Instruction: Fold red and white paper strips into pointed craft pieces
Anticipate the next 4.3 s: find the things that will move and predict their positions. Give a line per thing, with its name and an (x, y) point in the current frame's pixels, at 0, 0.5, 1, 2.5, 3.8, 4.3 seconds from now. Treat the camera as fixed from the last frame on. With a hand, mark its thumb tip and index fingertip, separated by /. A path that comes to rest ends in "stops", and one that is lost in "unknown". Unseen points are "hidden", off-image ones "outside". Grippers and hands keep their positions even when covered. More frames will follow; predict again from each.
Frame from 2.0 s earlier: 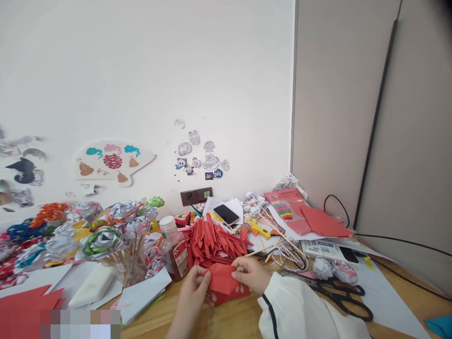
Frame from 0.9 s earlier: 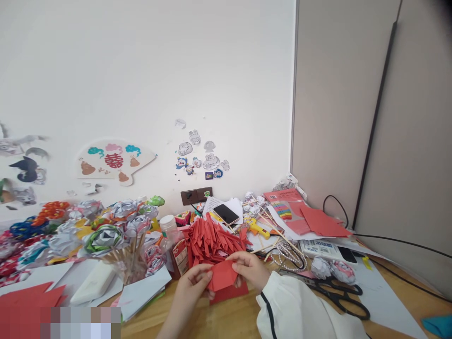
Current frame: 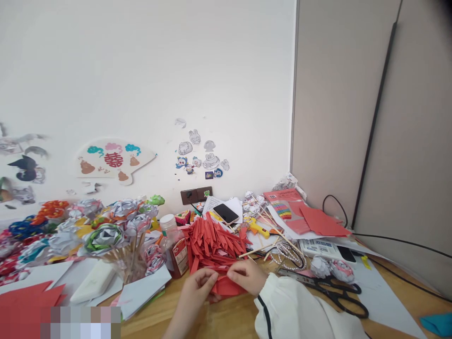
small red paper piece: (225, 282) (221, 277) (222, 276) (226, 284) (220, 274) (222, 274)
left hand: (221, 274)/(220, 280) (216, 269)/(212, 272) (213, 270)/(213, 270) (223, 279)/(221, 288) (213, 266)/(212, 269) (214, 270)/(215, 268)
right hand: (230, 273)/(229, 280) (229, 273)/(226, 275) (233, 265)/(227, 265) (232, 274)/(231, 273) (227, 274)/(231, 276) (232, 267)/(228, 263)

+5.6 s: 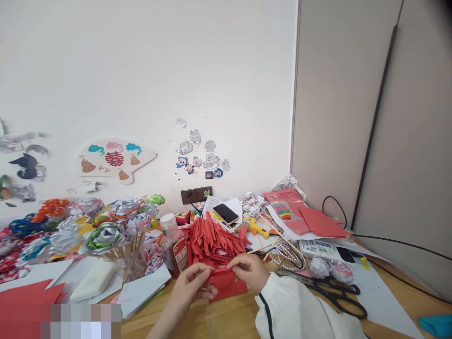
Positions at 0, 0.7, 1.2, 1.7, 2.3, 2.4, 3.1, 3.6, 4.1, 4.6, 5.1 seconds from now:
left hand: (212, 270)/(214, 273) (223, 282)/(222, 282) (222, 281)/(221, 286) (224, 281)/(220, 281) (219, 282)/(219, 278) (219, 281)/(217, 279) (225, 280)/(221, 278) (219, 271)/(218, 278) (219, 270)/(219, 280) (219, 273)/(220, 268) (213, 267)/(214, 274)
right hand: (233, 267)/(226, 268) (227, 282)/(226, 280) (229, 282)/(229, 283) (229, 275)/(228, 278) (227, 279)/(221, 277) (227, 277)/(222, 277) (223, 283)/(224, 286) (224, 279)/(226, 284) (222, 276)/(225, 282) (223, 278)/(223, 287) (219, 280)/(223, 286)

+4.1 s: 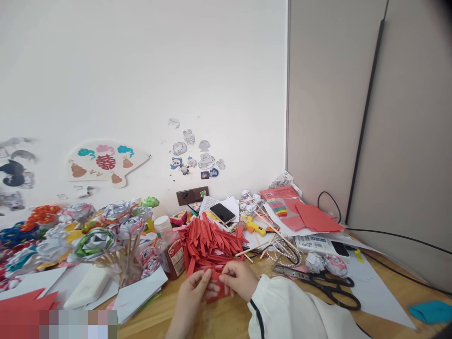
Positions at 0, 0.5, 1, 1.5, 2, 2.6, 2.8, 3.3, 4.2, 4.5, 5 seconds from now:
small red paper piece: (215, 277) (214, 275) (213, 277) (210, 281) (211, 280) (210, 279) (209, 281) (209, 279) (203, 283) (204, 278) (233, 242)
left hand: (215, 270)/(215, 281) (215, 273)/(216, 268) (209, 268)/(210, 275) (208, 268)/(207, 278) (205, 266)/(205, 275) (206, 266)/(206, 275) (206, 266)/(203, 281) (205, 267)/(204, 284) (199, 265)/(199, 276) (208, 268)/(203, 284) (213, 278)/(213, 275)
right hand: (219, 276)/(222, 282) (219, 278)/(220, 287) (216, 280)/(220, 287) (214, 282)/(219, 297) (218, 281)/(213, 297) (215, 286)/(217, 296) (213, 285)/(216, 296) (211, 284)/(215, 295) (209, 290)/(213, 305) (212, 283)/(214, 297) (237, 242)/(240, 253)

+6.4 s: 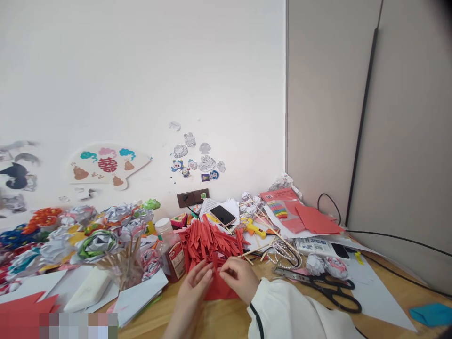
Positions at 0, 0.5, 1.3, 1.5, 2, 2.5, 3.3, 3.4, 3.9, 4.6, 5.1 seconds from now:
red paper sheet: (218, 282) (212, 270) (219, 288) (221, 290) (220, 291) (220, 292) (219, 294) (218, 294) (224, 282) (229, 286) (227, 288)
left hand: (210, 270)/(206, 261) (216, 272)/(218, 277) (222, 278)/(225, 278) (222, 279)/(227, 282) (222, 279)/(225, 285) (225, 279)/(225, 290) (223, 279)/(222, 290) (223, 279)/(220, 291) (225, 283)/(222, 296) (229, 287)/(224, 299) (234, 294)/(230, 277)
right hand: (224, 272)/(221, 276) (218, 282)/(216, 286) (219, 273)/(220, 272) (220, 271)/(223, 275) (221, 271)/(225, 277) (221, 270)/(228, 278) (221, 271)/(226, 279) (221, 272)/(227, 279) (228, 261)/(234, 270) (228, 259)/(225, 266) (226, 261)/(225, 270)

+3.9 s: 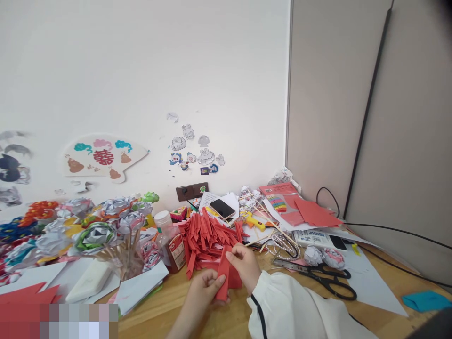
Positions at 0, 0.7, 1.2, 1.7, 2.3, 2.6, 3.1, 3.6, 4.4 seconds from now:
red paper sheet: (225, 273) (229, 276) (227, 278) (217, 271) (217, 267) (217, 267) (217, 278) (216, 290) (217, 290)
left hand: (226, 273)/(222, 286) (229, 277)/(224, 289) (233, 284)/(230, 268) (222, 281)/(222, 257) (217, 269)/(219, 262) (217, 271)/(216, 261) (220, 271)/(223, 267) (221, 271)/(224, 279) (222, 270)/(223, 280)
right hand: (228, 253)/(234, 261) (228, 251)/(225, 257) (226, 253)/(225, 261) (228, 249)/(226, 267) (221, 259)/(218, 260) (223, 256)/(219, 263) (221, 265)/(220, 263) (222, 273)/(221, 269) (221, 264)/(221, 269)

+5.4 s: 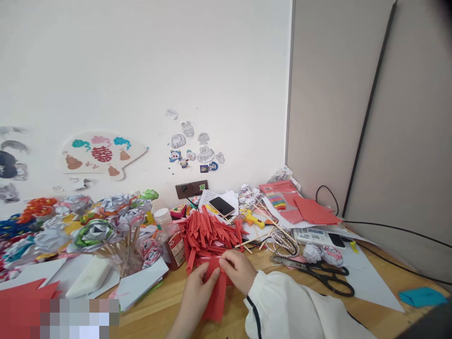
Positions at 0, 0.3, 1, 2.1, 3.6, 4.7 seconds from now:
red paper sheet: (215, 289) (214, 288) (222, 298) (230, 306) (215, 275) (217, 278)
left hand: (221, 267)/(216, 280) (220, 265)/(221, 269) (220, 268)/(220, 278) (226, 282)/(219, 288) (221, 268)/(222, 277) (221, 267)/(224, 277)
right hand: (222, 261)/(221, 269) (221, 263)/(222, 272) (224, 268)/(225, 277) (225, 277)/(229, 282) (226, 251)/(221, 268) (222, 262)/(222, 265)

